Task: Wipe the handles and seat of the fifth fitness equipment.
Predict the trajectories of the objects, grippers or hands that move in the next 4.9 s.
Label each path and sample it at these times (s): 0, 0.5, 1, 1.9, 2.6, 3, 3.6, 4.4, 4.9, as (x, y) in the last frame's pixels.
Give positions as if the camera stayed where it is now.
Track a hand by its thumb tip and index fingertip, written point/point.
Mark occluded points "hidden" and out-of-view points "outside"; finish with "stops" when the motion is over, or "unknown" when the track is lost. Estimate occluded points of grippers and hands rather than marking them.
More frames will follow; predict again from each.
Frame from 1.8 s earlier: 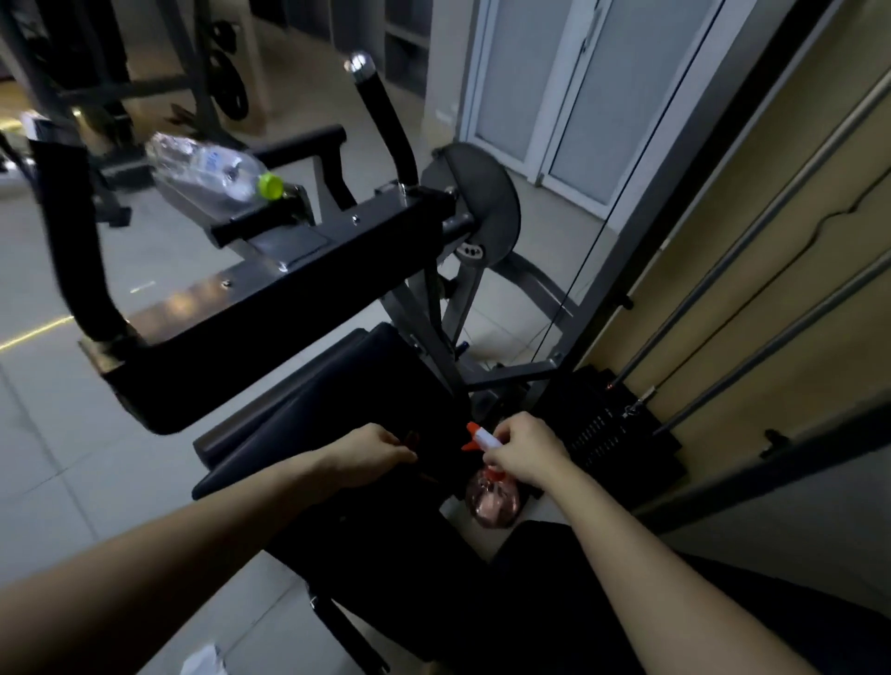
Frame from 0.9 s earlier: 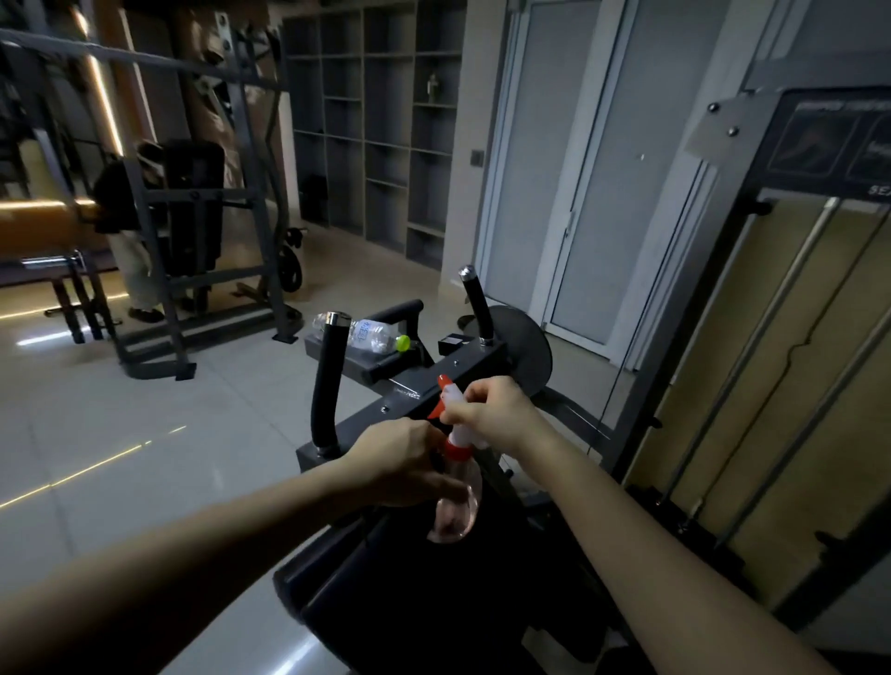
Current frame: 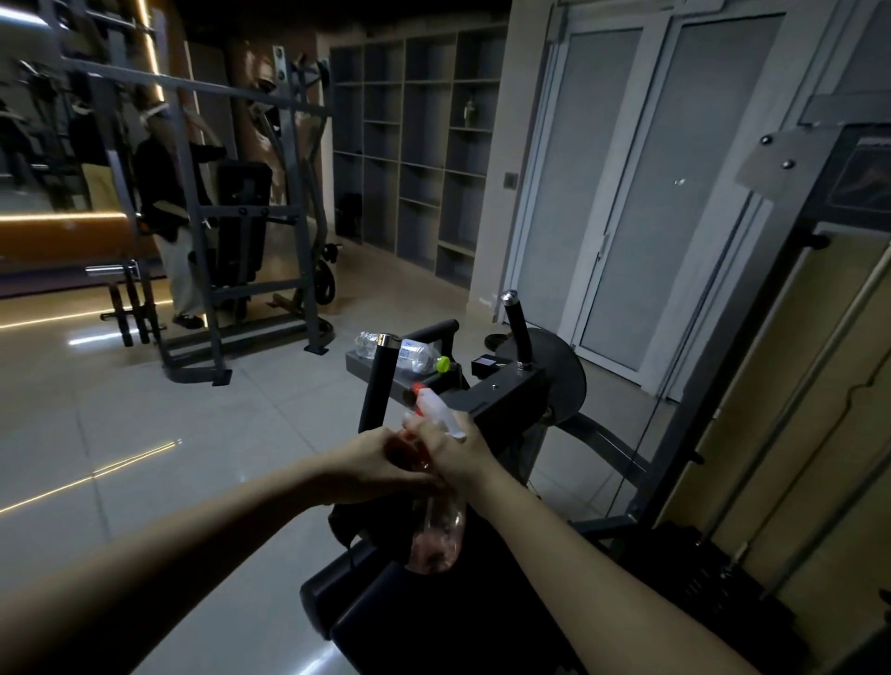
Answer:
pink spray bottle with white and red trigger: (437, 498) (451, 563) (444, 527) (543, 427) (556, 425) (559, 457) (560, 370) (534, 408) (521, 451)
dark cleaning cloth: hidden (294, 479) (300, 467) (347, 441) (366, 462) (374, 475) (367, 443) (334, 413) (318, 427)
right hand: (406, 414)/(412, 399) (413, 496)/(431, 502) (420, 460)/(431, 473) (476, 392)/(466, 394) (482, 394)/(471, 398) (479, 437)/(478, 441) (482, 350)/(456, 333) (469, 405)/(441, 393) (462, 459)/(447, 445)

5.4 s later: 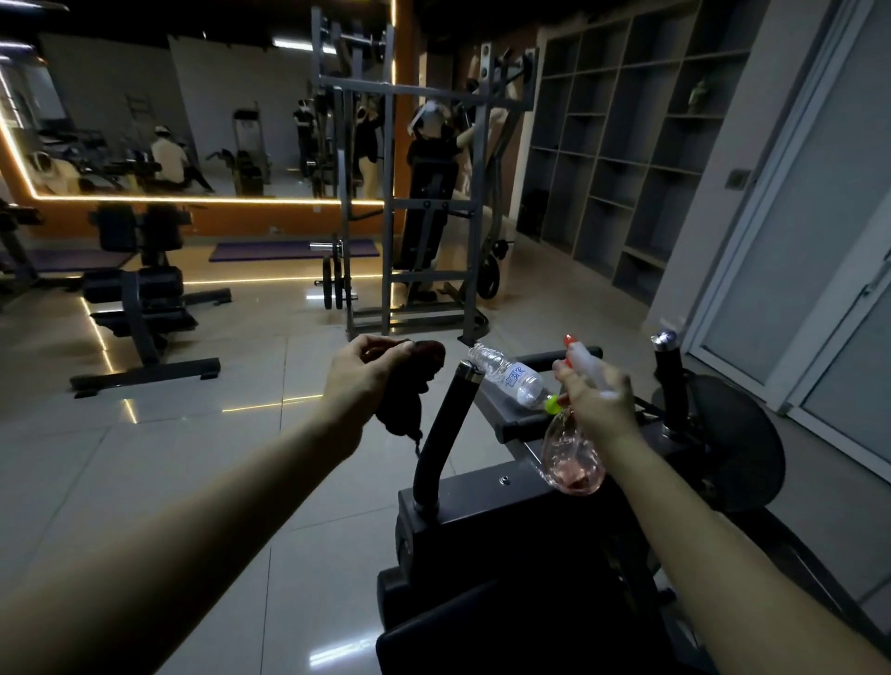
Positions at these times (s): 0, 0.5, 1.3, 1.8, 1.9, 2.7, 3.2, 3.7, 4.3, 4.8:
pink spray bottle with white and red trigger: (576, 431) (569, 426) (565, 414) stops
dark cleaning cloth: (409, 385) (506, 396) (486, 414) (498, 394) (496, 385) (442, 387) (462, 391) (449, 395) (459, 443) (459, 426)
left hand: (410, 347)/(401, 347) (501, 378)/(508, 368) (505, 388)/(493, 368) (497, 353)/(484, 371) (484, 363)/(489, 362) (444, 414)/(457, 400) (429, 422)/(444, 397) (449, 416)/(462, 410) (445, 414)/(454, 412) (414, 355)/(422, 358)
right hand: (561, 362)/(581, 365) (545, 386)/(562, 384) (582, 392)/(633, 372) (525, 386)/(531, 376) (518, 352)/(512, 350) (442, 367)/(451, 363) (456, 349)/(456, 360) (455, 349)/(469, 358) (468, 423)/(453, 432) (477, 414)/(476, 418)

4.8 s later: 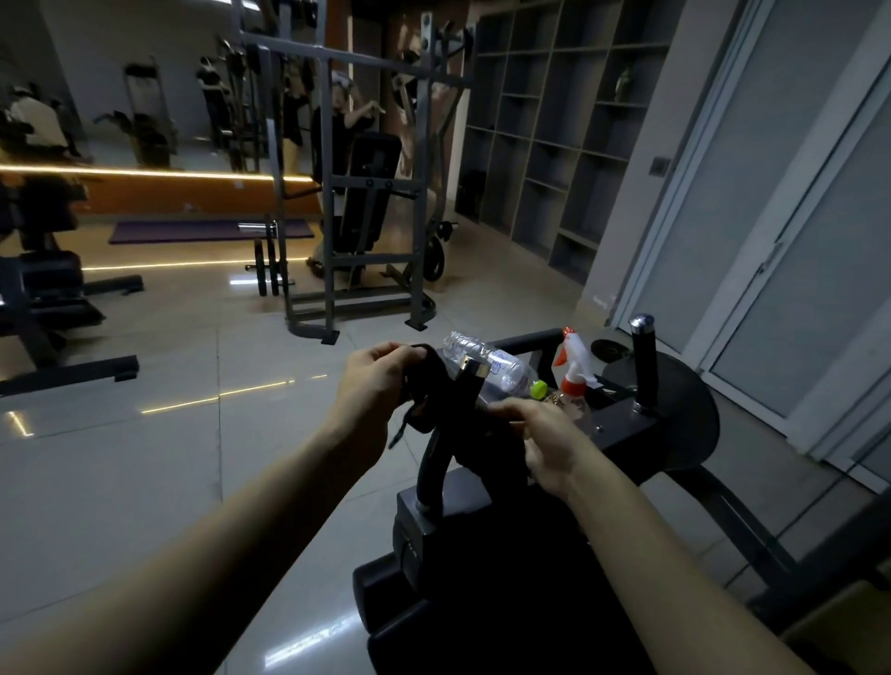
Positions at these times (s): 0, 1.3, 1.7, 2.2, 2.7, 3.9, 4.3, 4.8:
dark cleaning cloth: (471, 425) (480, 426) (476, 416) (466, 431) (454, 447) (450, 445) (444, 473) (439, 466)
left hand: (421, 354)/(431, 356) (481, 400)/(501, 397) (491, 400)/(480, 400) unknown
right hand: (485, 410)/(480, 414) (486, 343)/(477, 349) (469, 350)/(462, 363) (460, 356)/(452, 371) (462, 349)/(453, 371) (478, 352)/(468, 364) (474, 350)/(465, 363) (470, 342)/(461, 369)

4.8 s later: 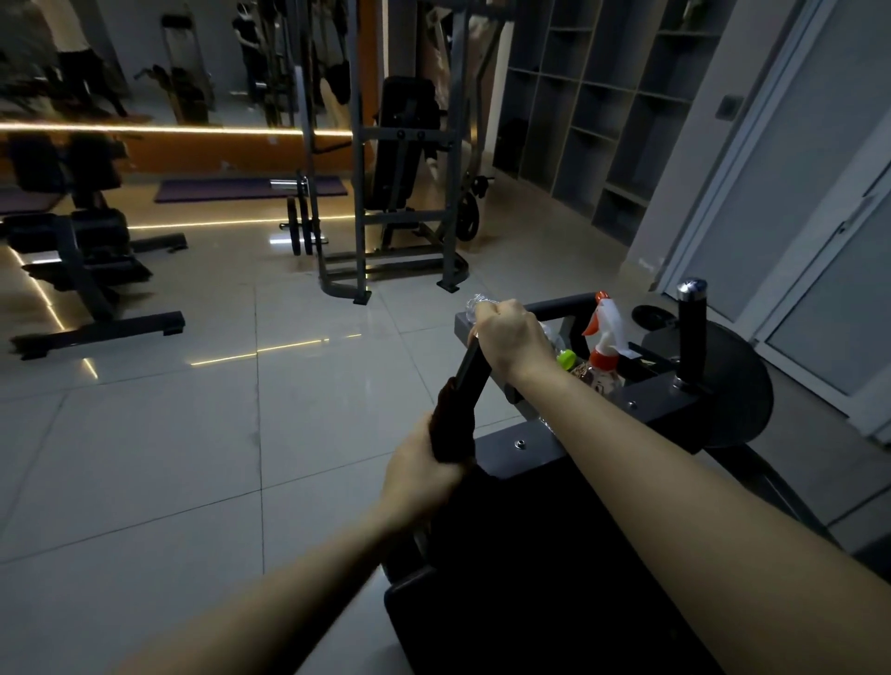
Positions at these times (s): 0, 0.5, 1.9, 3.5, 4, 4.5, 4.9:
dark cleaning cloth: (451, 438) (452, 431) (447, 442) hidden (484, 355) (473, 402) (446, 420)
left hand: (470, 457)/(458, 432) (471, 429)/(450, 416) (426, 397)/(450, 425) unknown
right hand: (488, 307)/(478, 336) (489, 308)/(479, 338) (483, 311)/(471, 343) (495, 356)/(505, 345) (512, 334)/(505, 315) (476, 320)/(473, 319) (444, 339)/(464, 348)

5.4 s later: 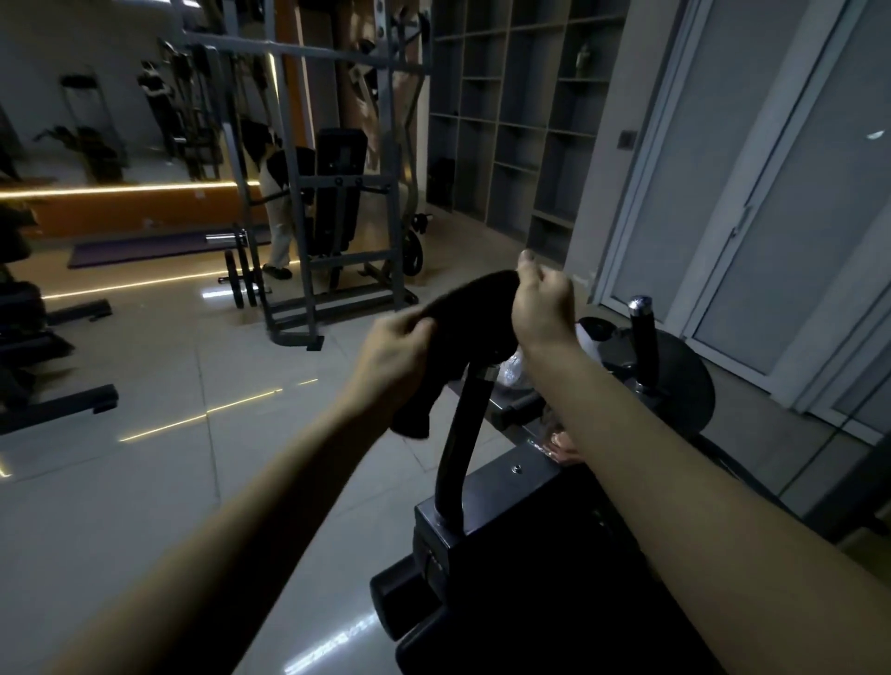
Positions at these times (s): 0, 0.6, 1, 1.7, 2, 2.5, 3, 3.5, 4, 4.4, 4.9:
dark cleaning cloth: (459, 338) (493, 388) (478, 458) (455, 524) (483, 396) (484, 404) (422, 523) (460, 429) (428, 501) (462, 459) (428, 495)
left hand: (432, 318)/(454, 316) (440, 379)/(448, 386) (450, 424)/(461, 412) (439, 429)/(460, 420) (443, 385)/(455, 412) (498, 420)/(480, 392) (420, 492)/(408, 510) (456, 373)/(474, 417) (440, 443)/(429, 490) (478, 411)/(488, 436) (430, 450)/(432, 496)
right hand: (527, 251)/(525, 291) (496, 358)/(503, 340) (476, 457)/(473, 441) (455, 559)/(460, 521) (460, 419)/(502, 363) (512, 399)/(502, 380) (501, 454)/(487, 445) (484, 491)/(469, 475) (481, 495)/(473, 477) (596, 412)/(589, 410) (560, 383)/(569, 360)

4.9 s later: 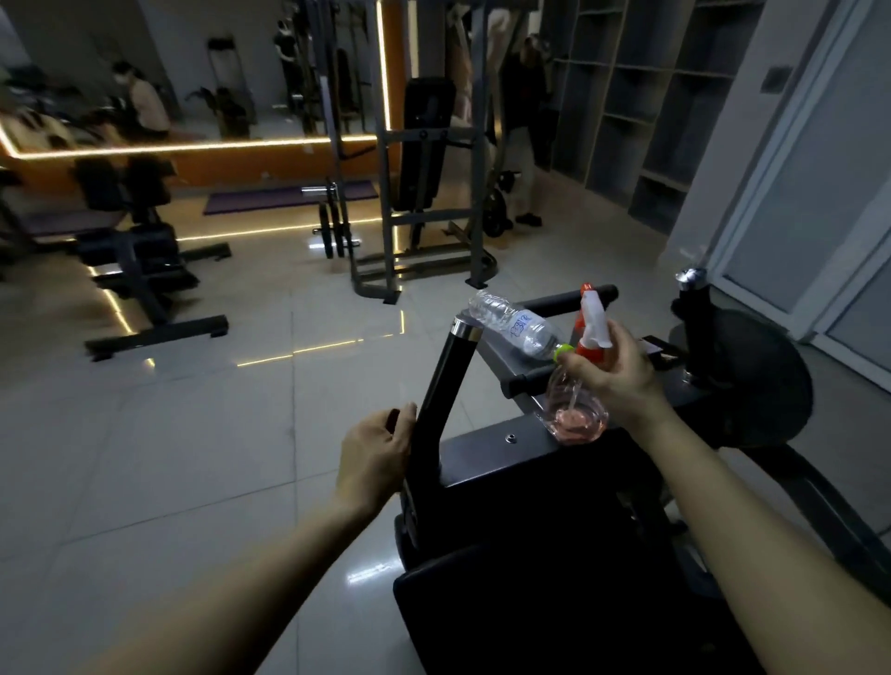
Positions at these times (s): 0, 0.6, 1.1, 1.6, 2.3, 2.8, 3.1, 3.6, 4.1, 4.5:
pink spray bottle with white and red trigger: (579, 383) (670, 448) (737, 542) (710, 475) (793, 383) outside (878, 425) (810, 496) (647, 403) (582, 376)
dark cleaning cloth: (402, 445) (563, 408) (599, 422) (591, 418) (592, 425) (586, 422) (587, 422) (587, 424) (575, 361) (556, 290)
left hand: (412, 403)/(407, 447) (576, 365)/(576, 399) (632, 425)/(593, 409) (606, 422)/(585, 400) (601, 431)/(583, 412) (600, 430)/(577, 411) (602, 430)/(582, 413) (603, 433)/(578, 414) (618, 308)/(596, 319) (589, 229)/(563, 251)
right hand: (556, 354)/(580, 331) (666, 383)/(674, 381) (719, 466)/(733, 480) (702, 421)/(712, 424) (763, 312)/(756, 304) (856, 335)/(814, 305) (837, 375)/(803, 343) (751, 415)/(742, 381) (627, 335)/(625, 321) (555, 310)/(570, 316)

